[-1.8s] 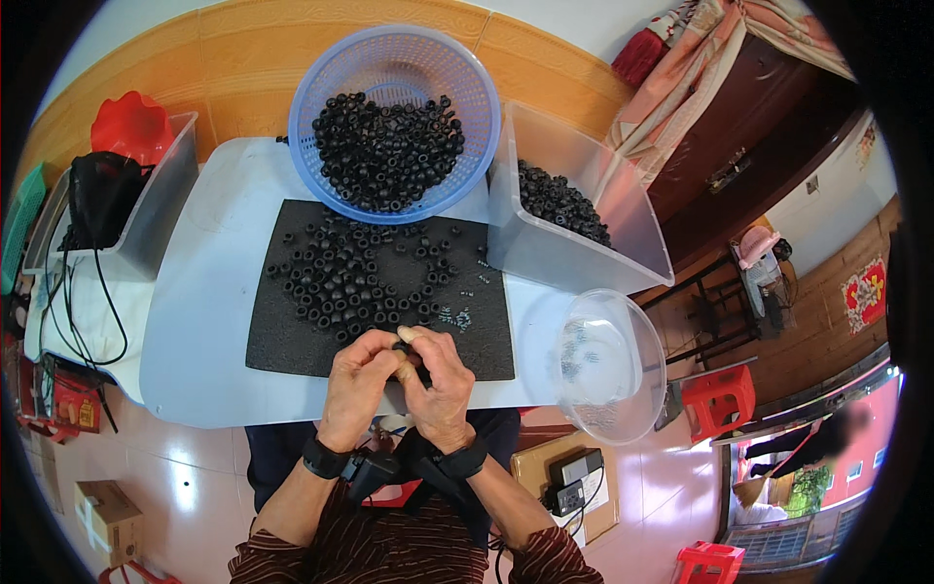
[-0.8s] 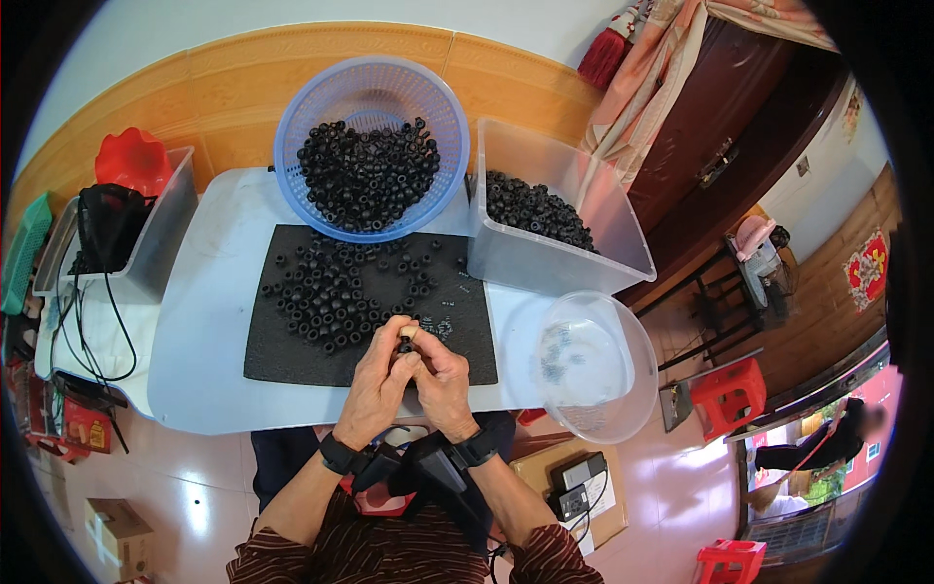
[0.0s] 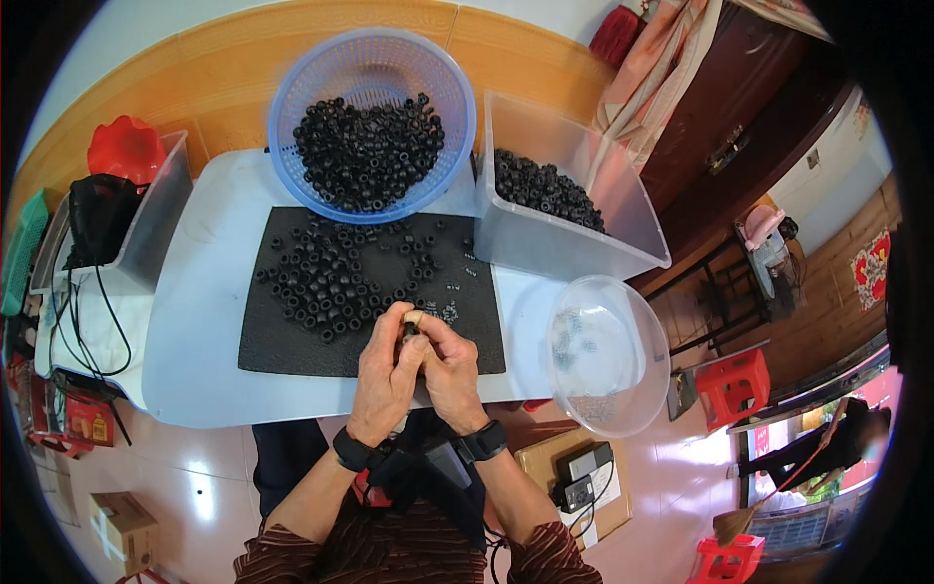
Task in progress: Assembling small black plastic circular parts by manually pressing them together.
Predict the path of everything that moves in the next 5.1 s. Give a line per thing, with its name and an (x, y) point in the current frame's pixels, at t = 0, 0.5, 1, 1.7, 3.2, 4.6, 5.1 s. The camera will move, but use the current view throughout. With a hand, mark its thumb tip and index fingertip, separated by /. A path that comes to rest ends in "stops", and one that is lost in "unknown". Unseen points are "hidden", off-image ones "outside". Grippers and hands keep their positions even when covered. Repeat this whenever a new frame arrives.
left hand: (419, 339)/(409, 310) (418, 338)/(410, 310) (398, 340)/(397, 323) (384, 329)/(398, 344) (387, 355)/(394, 364) (381, 349)/(387, 339) (388, 354)/(393, 346)
right hand: (410, 337)/(405, 314) (409, 336)/(404, 316) (401, 338)/(402, 314) (402, 343)/(400, 317) (423, 255)/(422, 241) (447, 278)/(442, 265) (422, 340)/(422, 318)

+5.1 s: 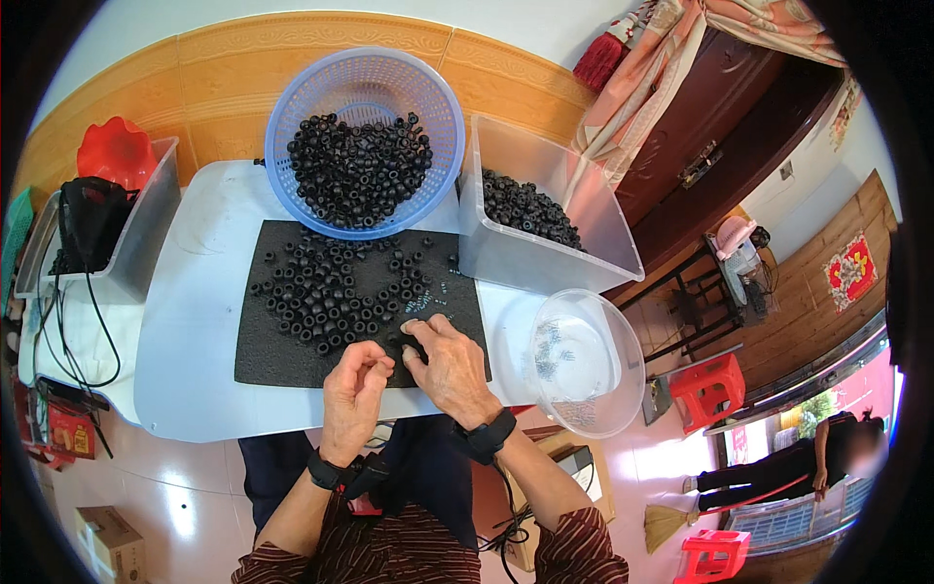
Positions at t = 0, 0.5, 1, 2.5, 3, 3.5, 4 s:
small black plastic ring housing: (410, 342) (393, 348) (388, 349) (375, 352) (375, 355) (380, 358) (395, 367)
left hand: (379, 365)/(384, 357) (371, 360)/(377, 353) (386, 364)/(386, 341) (380, 361)/(382, 352) (387, 363)/(384, 352) (379, 367)/(386, 353) (394, 379)/(399, 365)
right hand: (411, 351)/(410, 330) (392, 353)/(392, 333) (394, 342)/(391, 336) (410, 305)/(404, 297) (386, 352)/(383, 341) (386, 309)/(381, 299) (384, 253)/(365, 244)

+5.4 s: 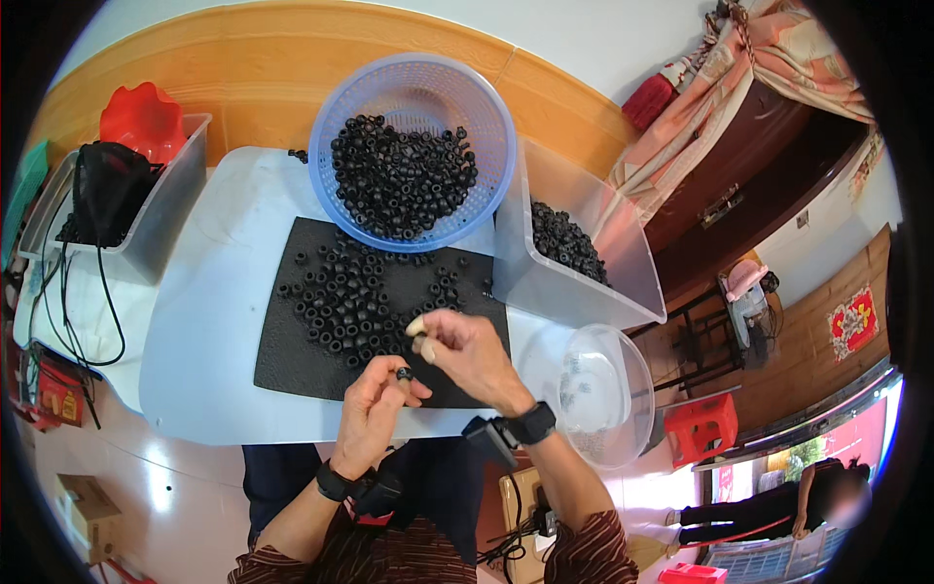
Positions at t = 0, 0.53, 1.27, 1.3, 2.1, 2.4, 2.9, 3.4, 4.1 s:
small black plastic ring housing: (404, 374) (409, 379) (414, 380) (413, 380) (414, 377) (414, 376) (420, 379) stops
small black plastic insert: (419, 336) (420, 374) (419, 377) (419, 377) (417, 375) (417, 374) (423, 376) stops
left hand: (402, 383)/(412, 373) (406, 389)/(416, 374) (412, 391)/(421, 374) (411, 391)/(420, 374) (414, 390)/(422, 376) (414, 389)/(423, 372) (415, 387)/(427, 380) (417, 382)/(429, 381) (416, 380)/(423, 389)
right hand: (420, 343)/(413, 331) (432, 372)/(418, 360) (427, 375)/(415, 364) (426, 376)/(414, 365) (426, 375)/(417, 364) (426, 374)/(418, 360) (430, 380)/(422, 360) (418, 390)/(425, 355) (419, 387)/(429, 360)

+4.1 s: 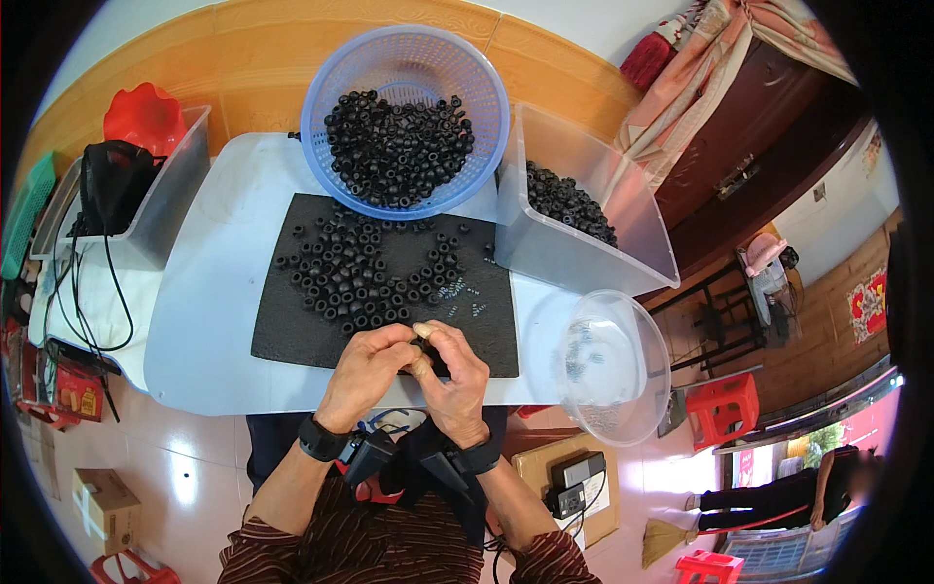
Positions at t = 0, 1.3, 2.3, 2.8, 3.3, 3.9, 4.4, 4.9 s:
small black plastic ring housing: (419, 343) (438, 332) (438, 332) (443, 334) (431, 332) (427, 335) (430, 335) (426, 328)
small black plastic insert: (422, 342) (440, 330) (438, 331) (445, 333) (432, 332) (430, 334) (432, 334) (427, 328)
left hand: (410, 346)/(418, 356) (454, 349)/(447, 312) (455, 348)/(443, 316) (439, 347)/(437, 330) (423, 340)/(430, 331) (420, 342)/(423, 336) (423, 344)/(427, 335) (418, 335)/(429, 335)
right hand: (415, 355)/(424, 326) (442, 342)/(431, 320) (444, 340)/(432, 319) (436, 343)/(442, 315) (434, 343)/(434, 320) (437, 337)/(433, 322) (436, 338)/(431, 324) (428, 348)/(428, 314)

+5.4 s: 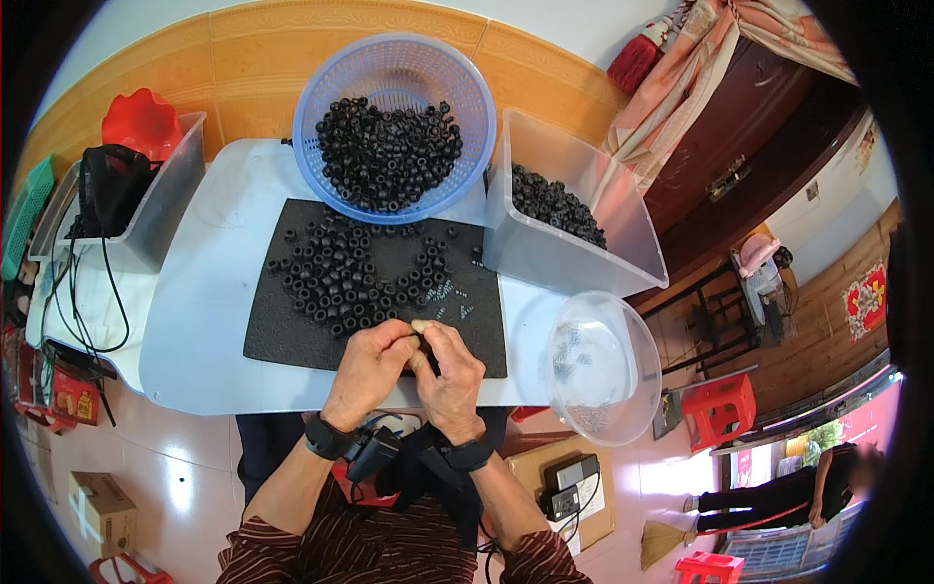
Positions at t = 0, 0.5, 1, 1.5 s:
left hand: (409, 341)/(415, 338) (403, 333)/(416, 336) (449, 349)/(438, 308) (442, 340)/(434, 313)
right hand: (411, 349)/(419, 321) (411, 346)/(417, 317) (425, 345)/(430, 316) (428, 341)/(430, 316)

